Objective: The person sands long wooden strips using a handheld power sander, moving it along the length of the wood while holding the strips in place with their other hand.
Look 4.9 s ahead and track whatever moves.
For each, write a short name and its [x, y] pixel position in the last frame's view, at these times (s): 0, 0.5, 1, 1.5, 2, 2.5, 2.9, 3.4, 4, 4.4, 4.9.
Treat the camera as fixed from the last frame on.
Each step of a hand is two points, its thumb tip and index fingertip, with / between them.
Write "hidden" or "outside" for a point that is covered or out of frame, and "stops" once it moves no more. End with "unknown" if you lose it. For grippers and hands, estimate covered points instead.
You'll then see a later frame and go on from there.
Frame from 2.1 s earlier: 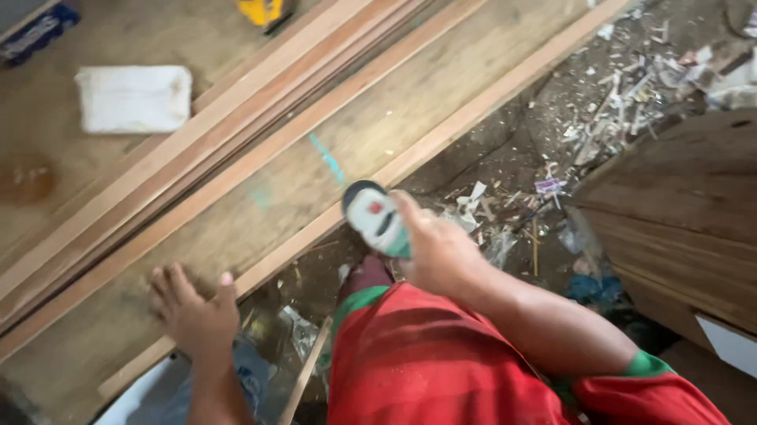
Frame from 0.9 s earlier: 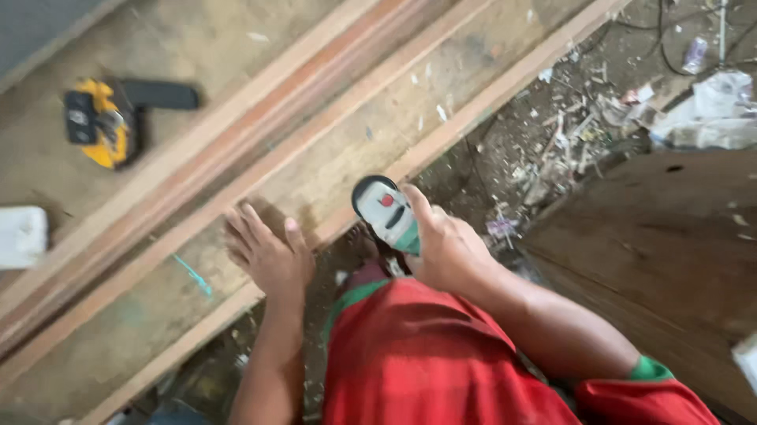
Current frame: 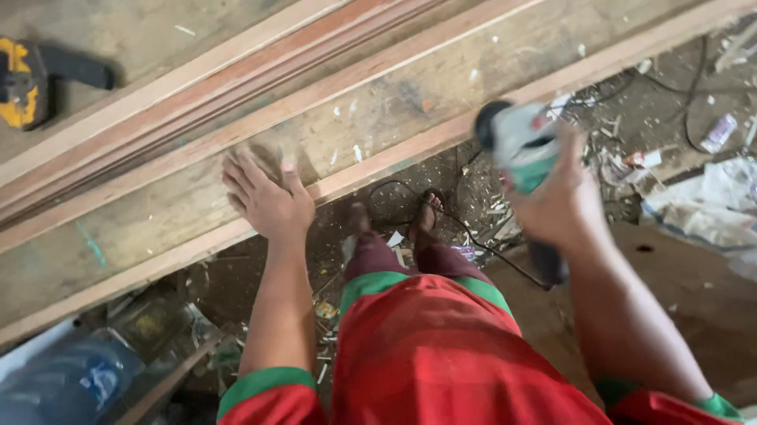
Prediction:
green and silver handheld power sander: [531, 172] [389, 214] [579, 149] [720, 99] [534, 151] outside outside outside outside outside outside
left hand: [287, 166]/[242, 151] [268, 164]/[239, 149] [292, 167]/[243, 149] [294, 159]/[246, 148] [299, 157]/[248, 147] [356, 124]/[330, 118] [525, 48]/[464, 42] [520, 55]/[464, 43] [666, 45]/[633, 23] [624, 68]/[606, 51] [663, 31]/[590, 20]
right hand: [504, 187]/[544, 130] [402, 243]/[396, 166] [559, 168]/[597, 101] [687, 113]/[744, 57] [550, 179]/[544, 102] [753, 91]/outside outside outside outside outside outside

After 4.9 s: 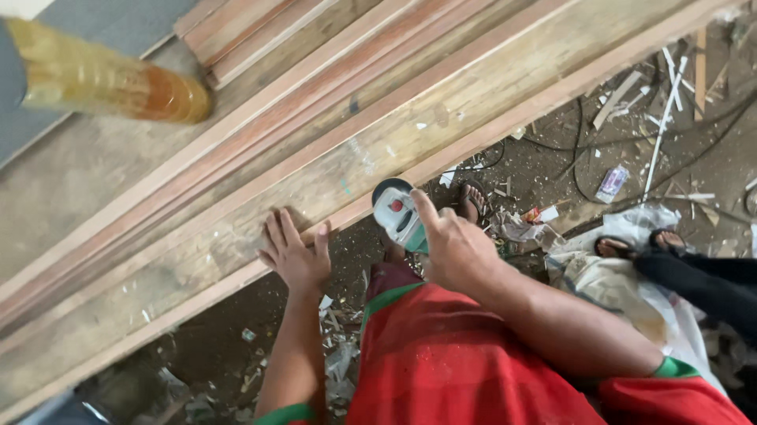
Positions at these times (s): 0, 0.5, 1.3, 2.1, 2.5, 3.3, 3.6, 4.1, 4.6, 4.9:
green and silver handheld power sander: [414, 234] [576, 164] [507, 187] [477, 199] [542, 170] [562, 160] [631, 133] [590, 149] [714, 92] [666, 113]
left hand: [322, 225]/[282, 212] [338, 224]/[302, 206] [358, 225]/[346, 209] [344, 222]/[321, 203] [363, 176]/[328, 164] [367, 173]/[330, 164] [366, 174]/[329, 164] [366, 175]/[329, 165] [368, 173]/[331, 164] [449, 120]/[404, 113]
right hand: [426, 259]/[417, 192] [556, 187]/[590, 126] [509, 212]/[521, 143] [494, 220]/[496, 153] [544, 200]/[557, 129] [571, 185]/[588, 115] [623, 165]/[646, 92] [595, 173]/[607, 108] [689, 123]/[729, 50] [666, 140]/[685, 68]

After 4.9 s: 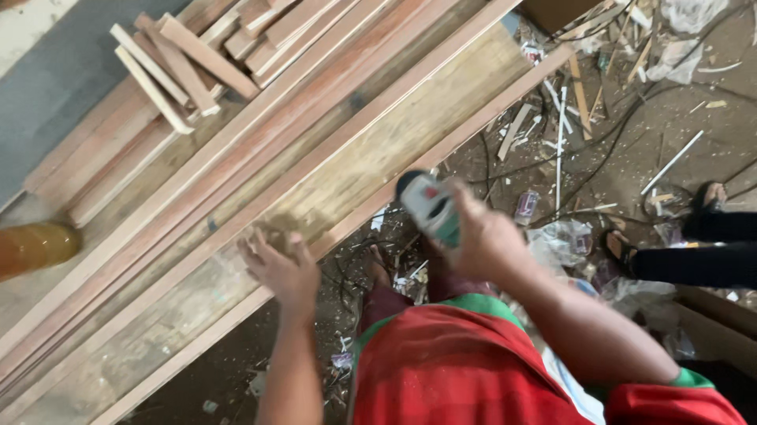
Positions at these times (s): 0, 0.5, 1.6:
green and silver handheld power sander: [442, 223] [463, 202] [508, 166]
left hand: [290, 231]/[251, 227] [307, 212]/[258, 221] [307, 214]/[263, 220]
right hand: [446, 246]/[450, 184] [466, 226]/[469, 160] [506, 192]/[514, 129]

